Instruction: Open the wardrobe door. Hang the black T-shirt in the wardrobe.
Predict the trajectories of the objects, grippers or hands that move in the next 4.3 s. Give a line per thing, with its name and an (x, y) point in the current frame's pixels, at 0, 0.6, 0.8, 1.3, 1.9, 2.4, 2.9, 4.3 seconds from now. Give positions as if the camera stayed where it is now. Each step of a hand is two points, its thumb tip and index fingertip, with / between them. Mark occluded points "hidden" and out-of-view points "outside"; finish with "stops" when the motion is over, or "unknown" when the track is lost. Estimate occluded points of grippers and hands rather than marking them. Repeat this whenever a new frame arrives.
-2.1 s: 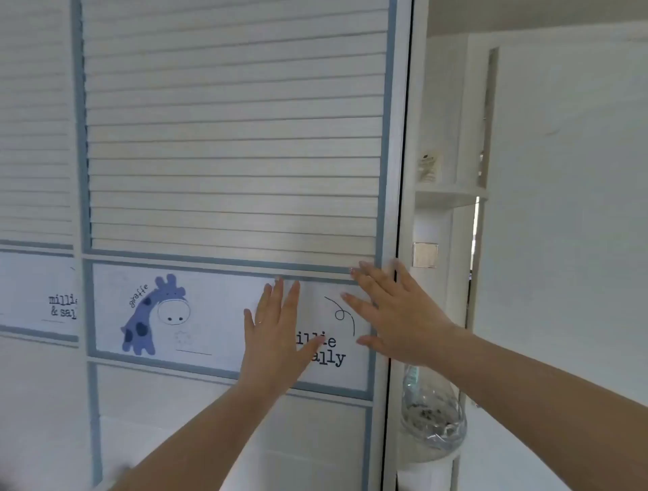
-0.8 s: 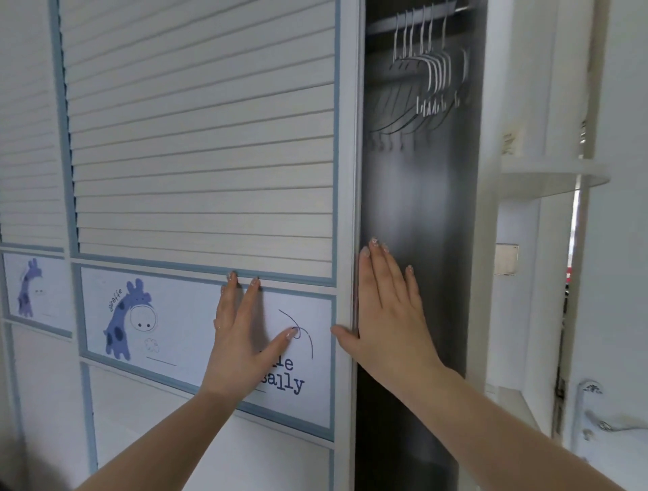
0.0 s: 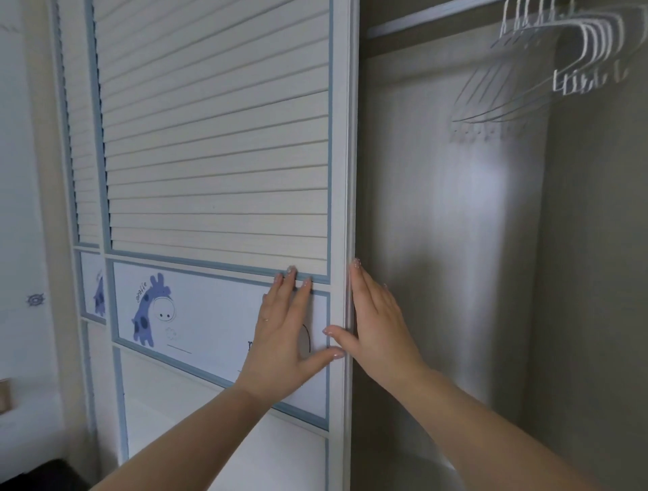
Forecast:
white louvered sliding wardrobe door: (215, 228) (162, 232) (158, 229) (151, 220) (149, 222) (158, 224) (163, 248) hidden
left hand: (345, 342)/(308, 274) (281, 324)/(248, 266) (261, 320)/(230, 264) (219, 313)/(194, 257) (202, 313)/(182, 257) (203, 308)/(186, 264) (133, 401)/(107, 374) unknown
right hand: (322, 323)/(355, 261) (254, 311)/(278, 253) (235, 309)/(258, 252) (199, 301)/(222, 249) (184, 298)/(208, 251) (195, 290)/(209, 250) (140, 395)/(135, 361) unknown

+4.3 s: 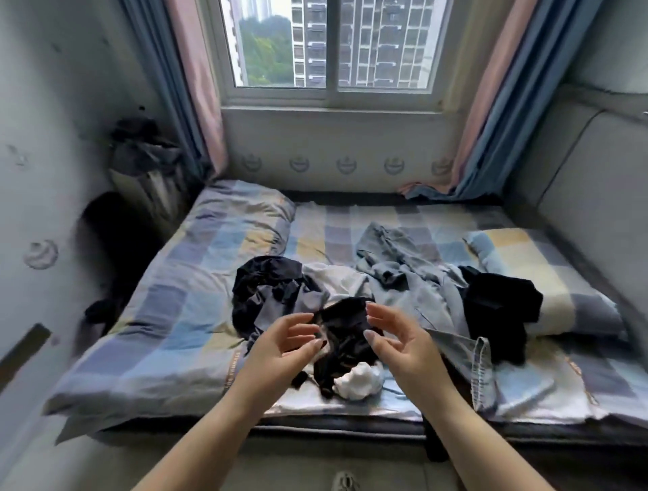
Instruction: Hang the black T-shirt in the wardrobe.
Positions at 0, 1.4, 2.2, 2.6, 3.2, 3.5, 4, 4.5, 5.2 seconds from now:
black T-shirt: (267, 275) (267, 275) (261, 270) (254, 272) (250, 234) (248, 200) (246, 180) (267, 193) outside
left hand: (319, 346)/(317, 320) (232, 270)/(233, 265) (233, 296)/(230, 288) (227, 291)/(230, 292) (214, 207)/(215, 209) (205, 146)/(200, 156) (196, 93)/(200, 109) (236, 81)/(247, 91) outside
right hand: (362, 334)/(363, 308) (276, 258)/(276, 246) (251, 286)/(244, 279) (264, 281)/(266, 278) (280, 206)/(272, 210) (278, 162)/(275, 168) (288, 113)/(281, 112) (323, 121)/(326, 128) unknown

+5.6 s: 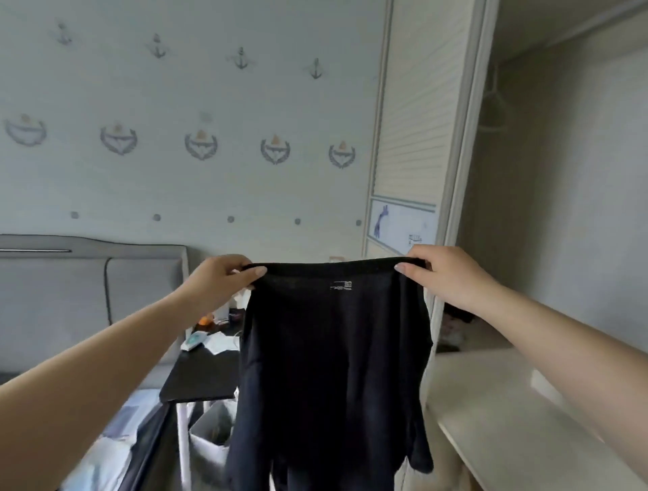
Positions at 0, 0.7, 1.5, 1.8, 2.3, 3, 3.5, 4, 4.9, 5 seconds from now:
black T-shirt: (336, 380) (499, 298) (619, 214) outside (641, 187) (633, 179) (616, 188) (564, 251) (512, 278) (515, 280)
white wire hanger: hidden hidden outside outside outside outside outside (642, 170) (592, 207) (588, 208)
left hand: (263, 267)/(255, 281) (435, 203)/(447, 209) (562, 126)/(574, 128) (592, 112)/(603, 116) (644, 97)/outside (646, 106)/outside (647, 124)/(646, 122) (594, 197)/(596, 199) (532, 207)/(535, 210) (536, 207)/(539, 209)
right hand: (395, 264)/(408, 276) (567, 213)/(573, 222) outside outside outside outside outside outside outside outside

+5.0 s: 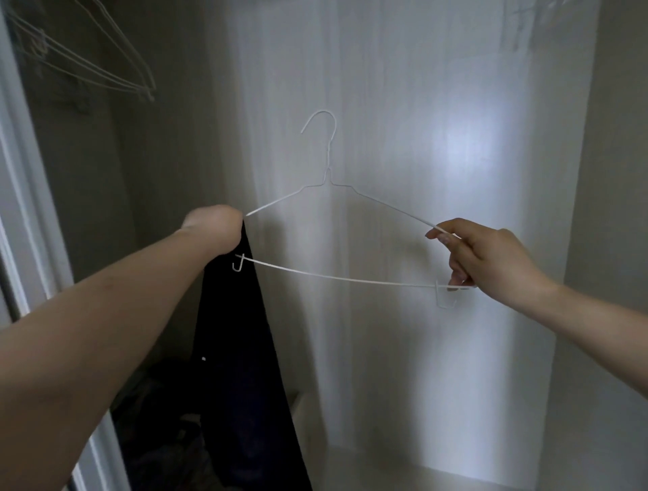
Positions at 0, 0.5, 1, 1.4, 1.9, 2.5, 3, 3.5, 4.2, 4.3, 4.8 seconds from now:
black T-shirt: (245, 375) (311, 340) (349, 361) (339, 360) (331, 386) (390, 412) (390, 405) (406, 404) (417, 385) (417, 384) (386, 376)
white wire hanger: (330, 220) (328, 239) (358, 234) (352, 233) (323, 264) (356, 274) (379, 262) (387, 258) (405, 237) (403, 236) (371, 217)
left hand: (226, 226)/(231, 228) (314, 214)/(323, 217) (341, 187)/(339, 203) (334, 182)/(317, 201) (314, 220)/(297, 242) (356, 237)/(345, 249) (319, 250)/(304, 266) (325, 242)/(308, 260) (323, 227)/(298, 247) (319, 229)/(291, 249) (369, 223)/(360, 222)
right hand: (439, 233)/(426, 241) (424, 252)/(416, 255) (418, 321)/(392, 288) (366, 382)/(365, 352) (435, 338)/(434, 320) (442, 319)/(451, 317) (462, 314)/(484, 312) (457, 304)/(444, 253) (483, 264)/(479, 282) (481, 265)/(472, 281) (411, 251)/(411, 264)

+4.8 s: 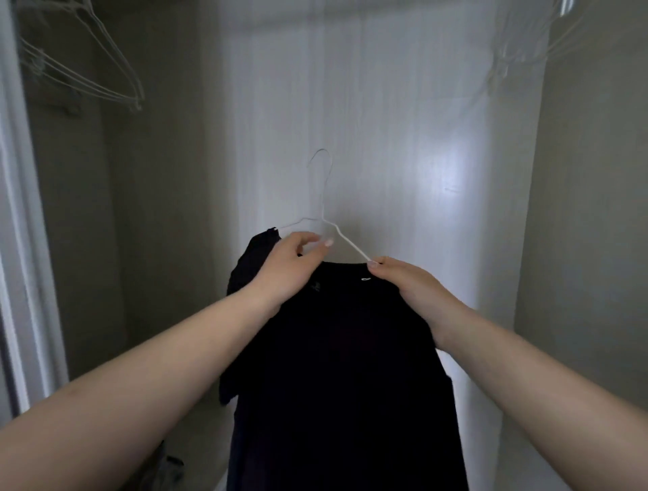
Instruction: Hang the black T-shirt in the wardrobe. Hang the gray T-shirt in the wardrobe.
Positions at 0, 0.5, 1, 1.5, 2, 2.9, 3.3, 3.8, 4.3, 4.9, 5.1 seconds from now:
black T-shirt: (344, 385) (272, 387) (202, 273) (156, 152) (162, 110) (210, 175) (210, 175) (210, 175) hidden hidden hidden
white wire hanger: (324, 235) (274, 219) (204, 81) outside outside outside outside outside hidden hidden hidden
left hand: (330, 240)/(324, 238) (277, 223)/(283, 216) (195, 131)/(203, 130) outside outside outside (157, 45)/(140, 10) outside unknown
right hand: (363, 267)/(360, 278) (246, 281)/(236, 255) (133, 185)/(162, 137) outside outside outside (202, 53)/(201, 17) outside unknown

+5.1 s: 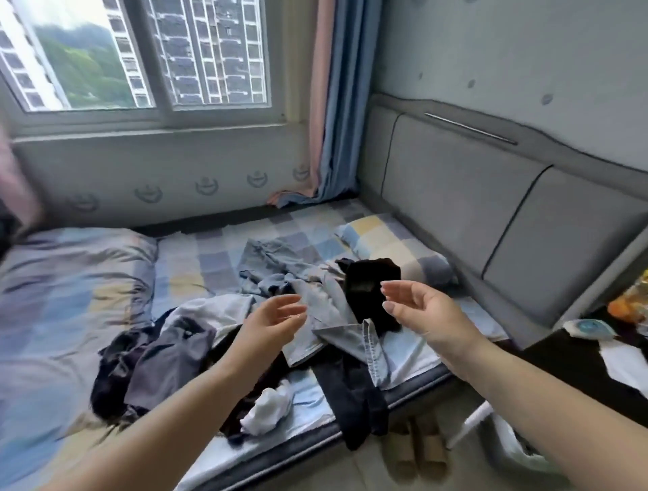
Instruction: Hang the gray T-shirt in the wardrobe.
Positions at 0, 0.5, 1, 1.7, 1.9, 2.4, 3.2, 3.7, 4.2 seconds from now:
gray T-shirt: (170, 362) (170, 362) (170, 362) (170, 362) (151, 376) (162, 385) (136, 340) (163, 282) (183, 254)
left hand: (304, 315)/(304, 297) (192, 344)/(190, 336) (142, 368)/(141, 364) (122, 349)/(122, 346) (118, 354)/(117, 349) (141, 347)/(142, 341) (139, 313)/(124, 308) (116, 258)/(94, 258) (121, 184)/(107, 196)
right hand: (382, 307)/(380, 288) (258, 297)/(255, 287) (198, 317)/(196, 311) (169, 331)/(172, 326) (163, 334)/(170, 327) (167, 340)/(176, 329) (161, 288)/(155, 284) (209, 211)/(200, 208) (205, 177)/(218, 177)

